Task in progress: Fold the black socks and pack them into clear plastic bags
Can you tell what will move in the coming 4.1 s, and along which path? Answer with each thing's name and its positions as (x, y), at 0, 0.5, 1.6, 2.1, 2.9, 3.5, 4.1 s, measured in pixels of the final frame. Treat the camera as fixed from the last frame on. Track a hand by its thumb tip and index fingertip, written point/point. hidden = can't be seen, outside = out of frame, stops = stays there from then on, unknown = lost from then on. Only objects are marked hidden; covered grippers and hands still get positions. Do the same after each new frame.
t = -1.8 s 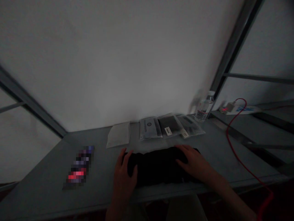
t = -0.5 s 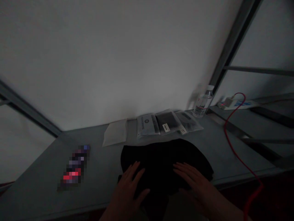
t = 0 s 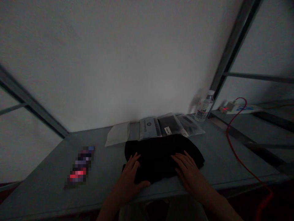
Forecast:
black fabric garment: (160, 158) (162, 167) (163, 172) (161, 161) (161, 162) (160, 162) (163, 167)
left hand: (146, 180)/(142, 167) (128, 207)/(137, 200) (127, 216)/(134, 200) (130, 166)/(126, 164) (132, 166)/(131, 164) (138, 155)/(141, 148) (136, 176)/(145, 172)
right hand: (177, 167)/(170, 156) (197, 201)/(185, 184) (200, 193)/(182, 184) (182, 166)/(187, 154) (192, 158)/(187, 146) (178, 162)/(168, 138) (183, 155)/(181, 147)

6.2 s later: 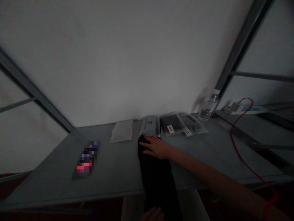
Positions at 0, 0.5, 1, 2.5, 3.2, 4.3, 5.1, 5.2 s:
black fabric garment: (158, 178) (156, 173) (156, 172) (154, 178) (151, 166) (152, 138) (159, 137) (159, 136)
plain frosted plastic bag: (123, 131) (123, 131) (123, 131) (123, 131) (123, 131) (120, 130) (136, 133) (138, 133)
right hand: (143, 153)/(140, 144) (182, 198)/(163, 184) (172, 194)/(164, 184) (181, 206)/(167, 187) (159, 154)/(159, 148) (153, 140)/(152, 137) (156, 137)/(156, 132) (157, 132)/(155, 133)

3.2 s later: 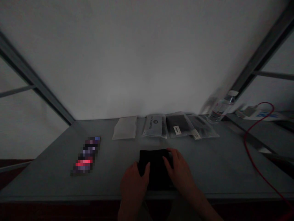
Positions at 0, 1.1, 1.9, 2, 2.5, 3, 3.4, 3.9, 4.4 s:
black fabric garment: (156, 169) (158, 140) (166, 139) (166, 138) (161, 148) (161, 154) (160, 151) (157, 157) (165, 147)
plain frosted plastic bag: (125, 128) (124, 128) (142, 133) (143, 132) (136, 148) (134, 150) (135, 141) (135, 139) (146, 130)
left hand: (148, 162)/(143, 168) (134, 129)/(132, 130) (152, 131)/(153, 138) (154, 133)/(155, 138) (145, 135)/(145, 132) (149, 133)/(149, 137) (150, 131)/(149, 137) (150, 130)/(149, 137) (160, 137)/(161, 143)
right hand: (165, 157)/(165, 151) (160, 141)/(158, 138) (164, 139)/(163, 133) (165, 134)/(161, 134) (160, 139)/(158, 139) (159, 147)/(157, 143) (159, 146)/(157, 140) (159, 154)/(155, 141) (163, 136)/(165, 133)

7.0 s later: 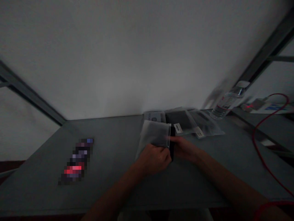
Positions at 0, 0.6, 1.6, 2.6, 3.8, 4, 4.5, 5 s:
black fabric garment: (160, 140) (163, 131) (155, 144) (148, 145) (149, 145) stops
plain frosted plastic bag: (154, 141) (160, 131) (154, 149) (147, 147) (149, 148) stops
left hand: (170, 153)/(167, 157) (172, 156)/(171, 160) (134, 126)/(137, 133) (135, 125)/(137, 132) stops
right hand: (166, 134)/(163, 137) (171, 127)/(167, 133) (159, 137)/(152, 142) (155, 130)/(145, 135) (156, 132)/(147, 136) stops

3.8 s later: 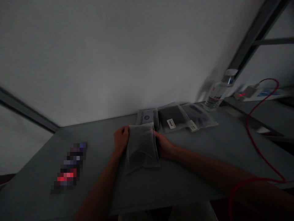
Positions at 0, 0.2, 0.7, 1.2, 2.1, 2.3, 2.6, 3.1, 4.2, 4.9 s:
black fabric garment: (142, 144) (143, 145) (143, 144) (143, 145) (142, 147) (142, 146) (136, 141) (113, 132) (110, 133) (110, 133)
plain frosted plastic bag: (142, 147) (142, 148) (142, 147) (142, 148) (140, 148) (141, 148) (135, 143) (112, 133) (108, 134) (108, 134)
frosted plastic bag with logo: (147, 117) (147, 117) (147, 117) (147, 117) (147, 117) (147, 117) (147, 117) (147, 124) (143, 132) (147, 134)
black fabric garment: hidden hidden hidden hidden hidden hidden hidden (148, 124) (145, 132) (150, 134)
left hand: (128, 126)/(131, 133) (128, 126)/(131, 133) (128, 125)/(131, 132) (128, 126)/(131, 133) (140, 127)/(136, 129) (143, 134)/(136, 128) (135, 138)/(133, 128) (108, 128)/(101, 124) (134, 125)/(130, 123) (131, 126)/(134, 133)
right hand: (148, 130)/(139, 135) (147, 131)/(139, 136) (147, 131)/(139, 136) (148, 131)/(139, 136) (147, 133)/(138, 141) (146, 134)/(138, 141) (145, 136)/(139, 139) (157, 126)/(161, 122) (152, 128)/(154, 128) (149, 134)/(151, 128)

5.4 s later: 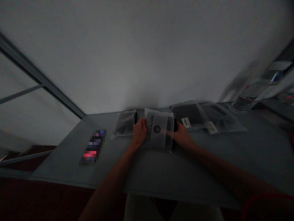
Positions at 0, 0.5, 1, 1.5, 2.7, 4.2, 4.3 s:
frosted plastic bag with logo: (158, 130) (157, 132) (140, 128) (135, 125) (148, 118) stops
black fabric garment: (163, 130) (162, 133) (165, 129) (164, 138) (166, 157) (160, 152) (160, 153)
left hand: (145, 120)/(146, 127) (144, 120)/(146, 126) (129, 119)/(129, 122) (125, 119)/(121, 117) (154, 129)/(156, 121) (148, 123)/(153, 126) (155, 135)/(154, 132)
right hand: (161, 131)/(165, 123) (160, 133)/(162, 125) (166, 126)/(170, 120) (164, 135)/(164, 128) (163, 144)/(160, 140) (173, 134)/(168, 135) (171, 134)/(170, 136)

